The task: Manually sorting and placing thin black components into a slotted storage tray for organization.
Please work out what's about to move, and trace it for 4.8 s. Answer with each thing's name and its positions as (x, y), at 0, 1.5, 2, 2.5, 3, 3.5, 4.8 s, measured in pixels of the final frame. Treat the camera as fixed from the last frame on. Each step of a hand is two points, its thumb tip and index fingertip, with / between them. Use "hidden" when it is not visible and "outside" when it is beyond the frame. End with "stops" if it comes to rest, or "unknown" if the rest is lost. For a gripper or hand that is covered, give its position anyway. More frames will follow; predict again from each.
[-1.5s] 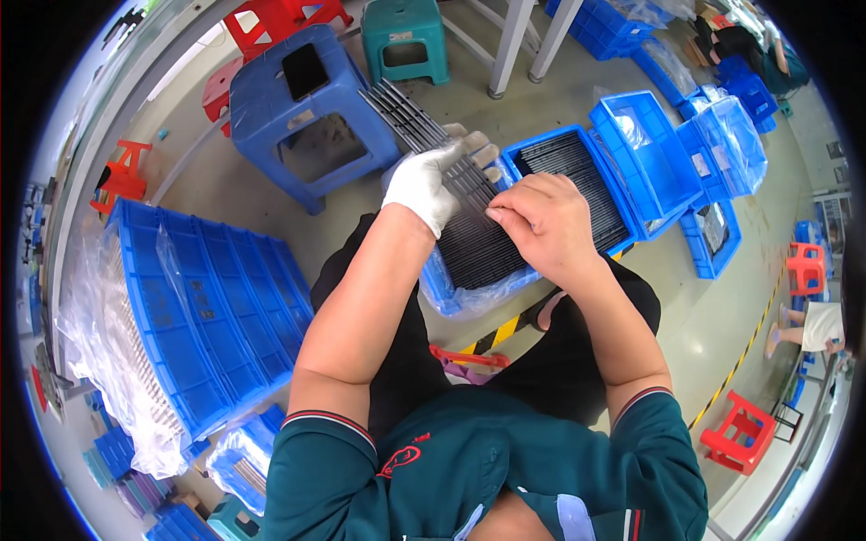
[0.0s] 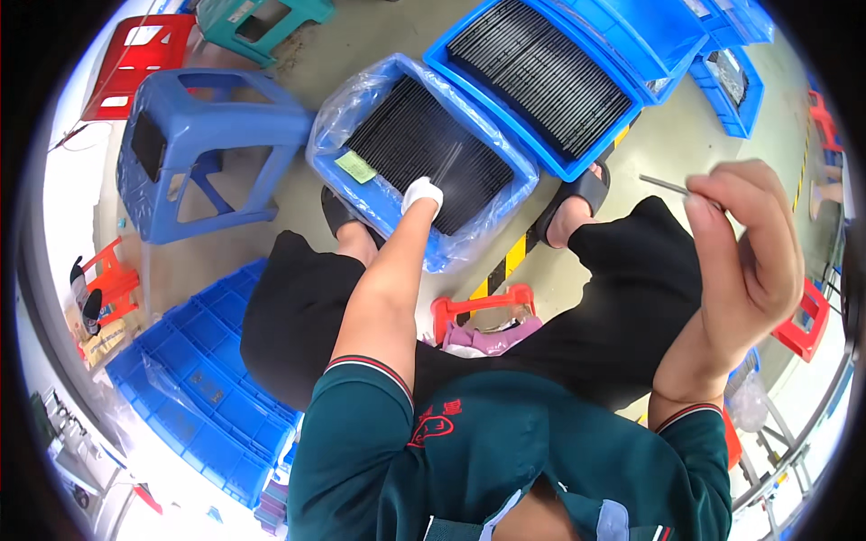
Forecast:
small metal pin tool: (673, 188) (629, 170) (621, 173) (613, 177) (595, 185) (583, 180) (566, 218)
left hand: (437, 185)/(432, 182) (460, 186)/(461, 169) (467, 186)/(468, 172) (476, 199)/(454, 186) (428, 203)/(410, 205) (433, 202)/(418, 205) (420, 197)/(427, 201)
right hand: (699, 203)/(707, 197) (629, 186)/(645, 156) (628, 185)/(637, 160) (620, 188)/(630, 163) (603, 198)/(616, 167) (589, 197)/(599, 164) (603, 251)/(601, 217)

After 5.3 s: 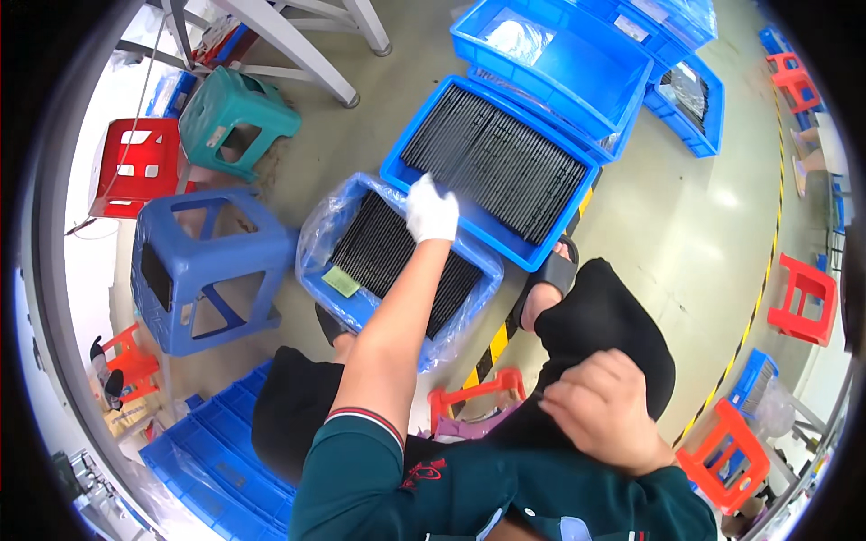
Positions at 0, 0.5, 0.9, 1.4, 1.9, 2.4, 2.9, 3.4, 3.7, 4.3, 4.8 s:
bundle of thin black rods: hidden hidden (454, 140) (464, 138) (437, 254) (355, 414) (406, 437) (436, 433) (332, 408) (241, 365) (237, 380)
small metal pin tool: (540, 395) (570, 383) (574, 375) (568, 391) (529, 370) (475, 340) (319, 296) (394, 422) (326, 271) (338, 379) (337, 373)
left hand: (445, 193)/(426, 179) (468, 147)/(450, 132) (456, 131)/(446, 126) (464, 142)/(463, 140) (427, 232)/(452, 210) (342, 420)/(354, 352) (425, 458)/(447, 420) (449, 454)/(487, 412) (319, 401)/(342, 367) (212, 352)/(200, 320) (217, 360)/(211, 350)
right hand: (551, 404)/(554, 392) (582, 398)/(592, 377) (590, 393)/(599, 371) (582, 406)/(590, 386) (557, 384)/(566, 379) (514, 348)/(499, 331) (318, 297)/(306, 255) (368, 417)/(376, 403) (328, 270)/(330, 245) (351, 376)/(347, 369) (349, 368)/(341, 363)

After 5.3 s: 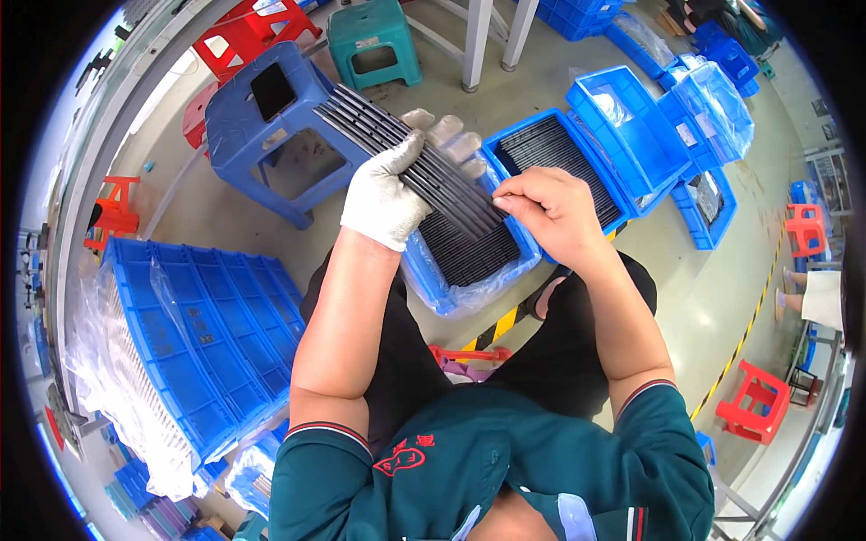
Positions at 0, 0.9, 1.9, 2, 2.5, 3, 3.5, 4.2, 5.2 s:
bundle of thin black rods: (411, 160) (405, 159) (401, 160) (405, 161) (396, 159) (394, 160) (399, 159) (386, 156) (390, 162)
small metal pin tool: (492, 197) (477, 202) (467, 209) (471, 205) (467, 202) (464, 203) (470, 196) hidden (461, 204)
left hand: (411, 131)/(421, 115) (408, 133)/(420, 120) (403, 135)/(417, 123) (404, 134)/(417, 122) (398, 136)/(408, 123) (394, 137)/(406, 123) (400, 136)/(411, 124) (388, 139)/(393, 127) (387, 140)/(392, 130)
right hand: (505, 199)/(507, 193) (491, 203)/(496, 195) (483, 213)/(484, 204) (484, 210)/(485, 203) (480, 205)/(481, 197) (478, 209)/(479, 199) (480, 201)/(485, 195) (467, 216)/(460, 210) (473, 205)/(473, 196)

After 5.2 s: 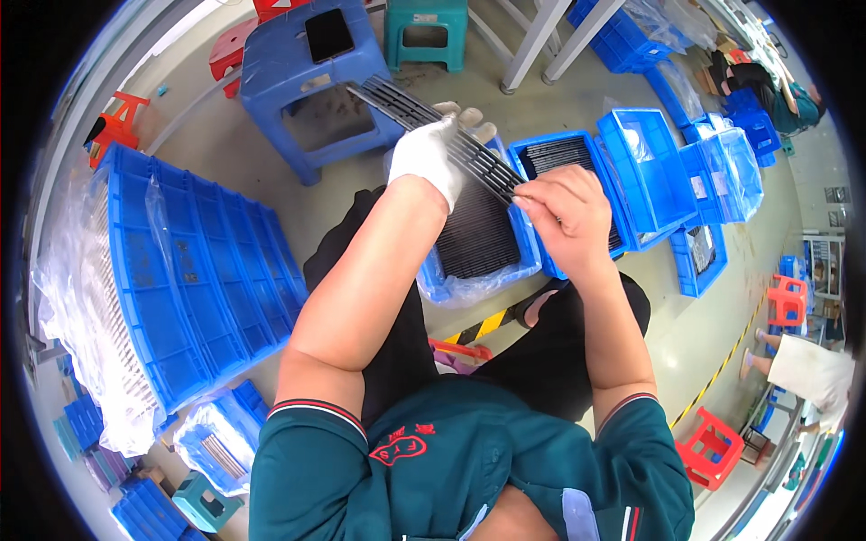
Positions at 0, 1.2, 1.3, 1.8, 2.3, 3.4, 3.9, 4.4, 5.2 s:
bundle of thin black rods: (441, 137) (418, 130) (420, 130) (407, 114) (407, 100) (437, 116) (442, 122) (445, 125) (451, 132)
small metal pin tool: (513, 196) hidden hidden (510, 145) (504, 149) (483, 195) (481, 196) (507, 192) (497, 207)
left hand: (445, 114)/(452, 107) (418, 106)/(420, 100) (418, 106)/(421, 100) (392, 91)/(393, 82) (393, 72)/(394, 62) (446, 97)/(439, 73) (448, 101)/(446, 82) (458, 108)/(457, 88) (469, 120)/(474, 109)
right hand: (523, 199)/(528, 191) (497, 195)/(495, 189) (495, 194)/(491, 189) (520, 159)/(525, 151) (523, 153)/(527, 150) (506, 188)/(494, 202) (497, 195)/(492, 207) (524, 195)/(524, 199) (510, 211)/(521, 206)

